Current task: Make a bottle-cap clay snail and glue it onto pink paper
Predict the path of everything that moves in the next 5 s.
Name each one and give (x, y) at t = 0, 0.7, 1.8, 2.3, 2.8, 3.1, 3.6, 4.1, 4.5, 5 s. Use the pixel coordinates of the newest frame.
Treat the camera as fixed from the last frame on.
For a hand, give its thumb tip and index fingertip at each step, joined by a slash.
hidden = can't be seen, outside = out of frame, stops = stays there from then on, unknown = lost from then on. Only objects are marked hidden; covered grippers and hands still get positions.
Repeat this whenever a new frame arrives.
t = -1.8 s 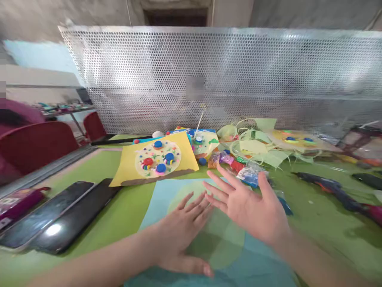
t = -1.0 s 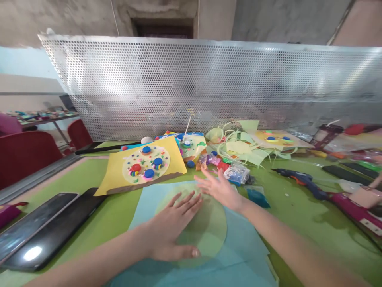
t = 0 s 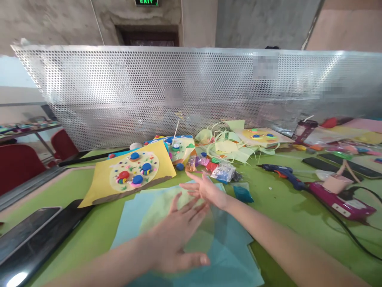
left hand: (218, 284)/(215, 213) (205, 269)/(220, 214) outside/(221, 215) outside/(215, 217) (199, 262)/(194, 206) (190, 285)/(180, 206) (184, 275)/(176, 204) (178, 273)/(173, 207) (184, 279)/(172, 210) (187, 271)/(176, 205)
right hand: (202, 170)/(185, 172) (201, 174)/(183, 173) (200, 174)/(182, 174) (200, 176)/(184, 173) (186, 204)/(181, 184) (182, 260)/(178, 200) (186, 261)/(177, 201) (176, 279)/(172, 218) (181, 275)/(173, 211) (175, 254)/(175, 205)

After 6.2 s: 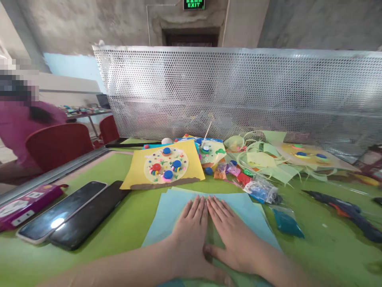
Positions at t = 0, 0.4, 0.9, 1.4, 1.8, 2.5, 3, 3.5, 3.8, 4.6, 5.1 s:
blue bottle cap with yellow clay: (208, 171) (208, 171) (208, 171) (208, 171) (208, 171) (208, 171) (208, 171) (208, 171) (207, 171) (221, 223) (214, 210)
left hand: outside/(210, 203) outside/(210, 202) outside/(207, 216) outside/(199, 212) outside/(204, 218) outside/(209, 214) (223, 283)/(201, 207) (230, 282)/(228, 214) (223, 265)/(237, 246) (225, 237)/(220, 215) (216, 221)/(218, 205)
right hand: (205, 245)/(206, 204) (204, 245)/(207, 203) (208, 258)/(203, 217) (209, 257)/(207, 215) (206, 263)/(206, 214) (210, 257)/(208, 212) (211, 257)/(213, 210) (219, 186)/(215, 175) (211, 173)/(205, 167) (230, 224)/(216, 215) (222, 222)/(217, 198)

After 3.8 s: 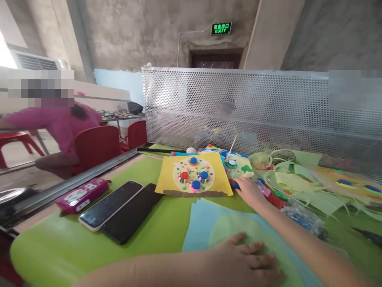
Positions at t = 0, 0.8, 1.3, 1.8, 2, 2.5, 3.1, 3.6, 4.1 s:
blue bottle cap with yellow clay: (235, 185) (267, 244) (256, 229) (264, 225) (264, 215) (258, 208) stops
blue bottle cap with glue residue: (261, 182) (261, 182) (261, 182) (261, 182) (261, 182) (261, 182) (262, 178) (270, 189) (260, 232)
left hand: outside/(283, 276) (275, 262)/(264, 236) (261, 241)/(259, 224) (253, 245)/(259, 217) (230, 214)/(233, 202) (207, 197)/(212, 197) (207, 200)/(211, 201) (239, 221)/(234, 210) (260, 240)/(250, 250)
right hand: (239, 187)/(232, 180) (276, 248)/(263, 234) (265, 244)/(259, 216) (263, 233)/(254, 220) (266, 222)/(260, 207) (269, 185)/(266, 182) (261, 176)/(261, 172) (275, 185)/(258, 196) (262, 233)/(260, 242)

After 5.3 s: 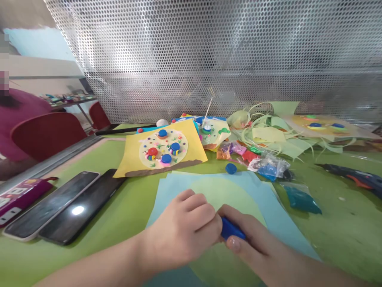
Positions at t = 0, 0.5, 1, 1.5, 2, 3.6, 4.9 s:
blue bottle cap with glue residue: (231, 230) (234, 246) (229, 235) (231, 241) (236, 230) (230, 240) (230, 237)
left hand: (224, 223)/(212, 227) (240, 264)/(207, 266) (238, 254)/(215, 236) (230, 245)/(213, 259) (211, 222)/(211, 239) (217, 237)/(225, 245) (223, 245)/(233, 241)
right hand: (221, 235)/(226, 244) (224, 243)/(220, 265) (229, 224)/(223, 247) (224, 230)/(224, 256) (230, 249)/(217, 226) unknown

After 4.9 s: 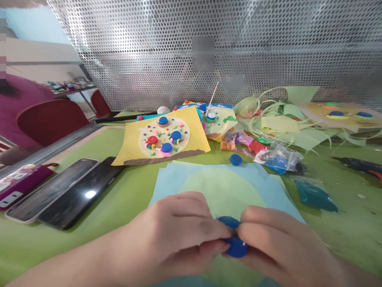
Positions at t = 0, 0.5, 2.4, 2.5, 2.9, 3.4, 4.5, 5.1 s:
blue bottle cap with glue residue: (233, 237) (230, 237) (242, 265) (242, 264) (228, 247) (229, 254) (228, 230) (229, 234)
left hand: (223, 246)/(236, 241) (217, 234)/(206, 247) (233, 268)/(242, 259) (231, 269)/(240, 254) (215, 244)/(201, 261) (215, 243)/(202, 276) (215, 228)/(204, 236) (201, 209)/(205, 230)

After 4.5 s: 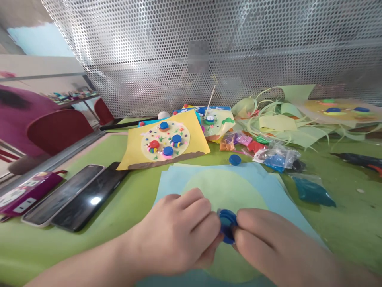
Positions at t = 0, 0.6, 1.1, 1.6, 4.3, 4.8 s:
blue bottle cap with glue residue: (227, 226) (228, 230) (236, 251) (236, 250) (239, 261) (232, 244)
left hand: (214, 223)/(205, 232) (201, 207)/(205, 226) unknown
right hand: (245, 230)/(247, 259) (236, 239)/(254, 262) (242, 255)/(248, 267) (231, 265)/(234, 256) unknown

